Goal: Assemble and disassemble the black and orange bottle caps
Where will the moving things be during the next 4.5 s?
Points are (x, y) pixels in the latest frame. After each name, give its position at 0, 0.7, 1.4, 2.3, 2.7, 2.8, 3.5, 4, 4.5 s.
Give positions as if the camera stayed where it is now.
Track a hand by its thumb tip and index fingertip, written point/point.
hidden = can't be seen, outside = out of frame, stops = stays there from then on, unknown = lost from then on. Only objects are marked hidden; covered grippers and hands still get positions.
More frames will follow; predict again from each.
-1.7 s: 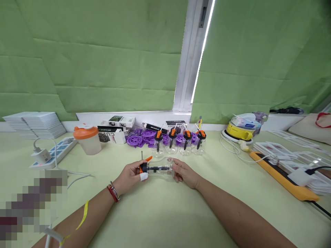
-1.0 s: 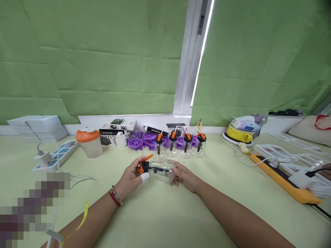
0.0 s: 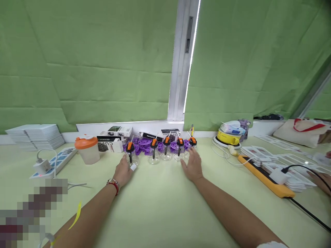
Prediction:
clear spray bottle body: (137, 164) (136, 157) (136, 156) (135, 196) (136, 197) (136, 197) (136, 196) stops
black sprayer cap with metal spout: (132, 152) (134, 145) (134, 145) (134, 173) (138, 174) (138, 174) (138, 172) stops
orange trigger lever: (132, 148) (134, 142) (134, 142) (144, 173) (147, 175) (147, 174) (147, 173) (146, 173) (145, 171)
black dip tube: (135, 162) (135, 155) hidden (134, 194) (135, 197) (135, 196) (135, 194) stops
right hand: (182, 159)/(188, 150) (189, 158)/(197, 151) (190, 158)/(199, 148) (158, 160)/(159, 169) (157, 163)/(160, 171) (157, 164)/(160, 171) (158, 164)/(161, 168) (157, 165)/(160, 169) (161, 169)/(162, 169)

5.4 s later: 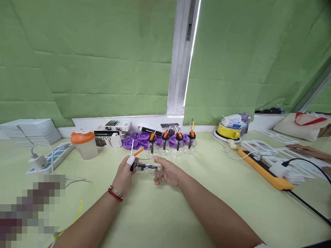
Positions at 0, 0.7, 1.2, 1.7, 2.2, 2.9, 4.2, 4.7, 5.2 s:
clear spray bottle body: (150, 168) (149, 165) (149, 166) (147, 165) (149, 168) (200, 160) (209, 156) stops
black sprayer cap with metal spout: (133, 165) (132, 166) (133, 167) (132, 166) (135, 168) (128, 166) (143, 168) stops
orange trigger lever: (138, 152) (135, 153) (137, 153) (135, 154) (139, 153) (130, 154) (144, 180) (143, 184) (147, 184)
black dip tube: (152, 167) (150, 163) (150, 166) (147, 164) (150, 168) (144, 160) (154, 170) stops
left hand: (134, 156)/(137, 160) (133, 156)/(133, 166) (133, 156)/(133, 166) (133, 158)/(132, 165) (135, 158)/(134, 167) (129, 158)/(129, 162) (147, 169)/(144, 167) (145, 174)/(144, 174) (145, 174)/(143, 175)
right hand: (155, 157)/(154, 162) (154, 171)/(154, 152) (157, 160)/(155, 152) (156, 169)/(148, 162) (151, 178)/(147, 156) (196, 160)/(201, 154) (155, 173)/(155, 171) (157, 175)/(155, 170) (155, 173)/(153, 169)

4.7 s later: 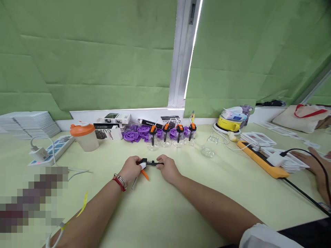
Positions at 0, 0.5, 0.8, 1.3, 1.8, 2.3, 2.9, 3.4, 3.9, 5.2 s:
black sprayer cap with metal spout: (143, 163) (144, 162) (145, 161) (144, 162) (145, 161) (144, 161) (144, 161) (141, 160) (133, 157) (135, 157)
orange trigger lever: (145, 174) (149, 174) (149, 173) (149, 174) (149, 174) (149, 174) (149, 174) (145, 173) (138, 169) (133, 166)
black dip tube: (156, 163) (156, 162) (156, 162) (156, 162) (156, 162) (157, 162) (157, 161) (158, 161) (173, 159) (176, 161)
left hand: (147, 165)/(146, 165) (146, 165)/(145, 166) (146, 165)/(145, 166) (146, 165)/(145, 166) (147, 165)/(145, 166) (146, 165)/(145, 165) (147, 164)/(145, 165) (144, 161)/(141, 164) (136, 158)/(132, 160) (168, 175)/(173, 171)
right hand: (158, 166)/(156, 161) (156, 164)/(154, 160) (157, 164)/(154, 160) (157, 164)/(155, 161) (157, 164)/(155, 161) (157, 163)/(155, 160) (157, 163)/(155, 161) (158, 163)/(157, 162) (172, 162)/(172, 160) (177, 163)/(176, 161)

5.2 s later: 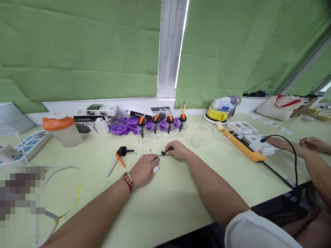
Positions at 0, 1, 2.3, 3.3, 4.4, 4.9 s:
orange trigger lever: (121, 161) (121, 161) (121, 161) (121, 161) (121, 161) (126, 164)
left hand: (157, 167)/(162, 163) (148, 166)/(146, 161) (154, 162)/(152, 147) (156, 162)/(154, 151) (152, 159)/(150, 147) (124, 158)/(126, 153)
right hand: (166, 154)/(165, 153) (160, 150)/(156, 149) (166, 145)/(163, 140) (165, 153)/(162, 149) (163, 153)/(162, 148) (157, 151)/(156, 148)

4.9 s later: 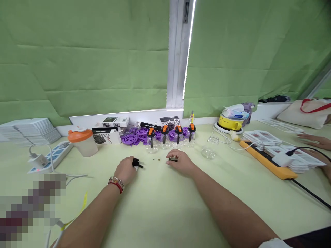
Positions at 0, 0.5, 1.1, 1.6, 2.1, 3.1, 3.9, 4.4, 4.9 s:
black sprayer cap with metal spout: (135, 163) (148, 179) (147, 180) (147, 190) (136, 199) (131, 172) (147, 151) (129, 163) (94, 158)
orange trigger lever: (137, 174) (143, 179) (142, 181) (143, 187) (135, 191) (138, 188) (130, 174) (129, 172) (127, 170)
small metal spring: hidden hidden hidden hidden (153, 178) (143, 165) stops
left hand: (135, 168)/(137, 163) (149, 186)/(153, 179) (150, 189)/(152, 181) (148, 195)/(156, 190) (137, 203)/(145, 196) (140, 176)/(139, 169) (129, 162)/(126, 162) (138, 168)/(140, 152) (104, 157)/(102, 161)
right hand: (167, 162)/(166, 159) (151, 192)/(148, 179) (152, 198)/(148, 177) (152, 177)/(157, 185) (155, 168)/(160, 173) (142, 169)/(144, 177) (156, 153)/(155, 154) (144, 165)/(141, 163) (162, 149)/(162, 142)

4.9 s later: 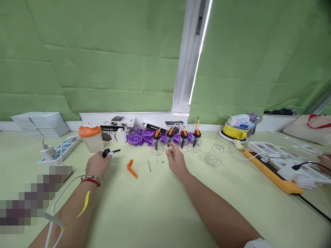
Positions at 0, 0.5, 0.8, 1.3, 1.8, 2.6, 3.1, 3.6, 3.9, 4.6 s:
clear spray bottle with black and orange cap: (184, 142) (184, 142) (184, 142) (182, 142) (182, 146) (141, 198) (138, 192) (137, 192) (137, 192) (134, 181)
left hand: (111, 153)/(108, 157) (113, 159)/(110, 160) (114, 160)/(110, 159) (119, 153)/(113, 143) (141, 165)/(141, 147) (148, 173)/(148, 162) (142, 165)/(146, 161) (144, 165)/(147, 163) (144, 165)/(147, 163) (133, 156)/(137, 158)
right hand: (168, 151)/(168, 144) (173, 149)/(174, 143) (175, 148)/(176, 143) (180, 136)/(185, 127) (177, 140)/(184, 130) (166, 153)/(167, 164) (162, 158)/(163, 163) (162, 158)/(163, 164) (162, 159)/(164, 164) (166, 164)/(164, 167)

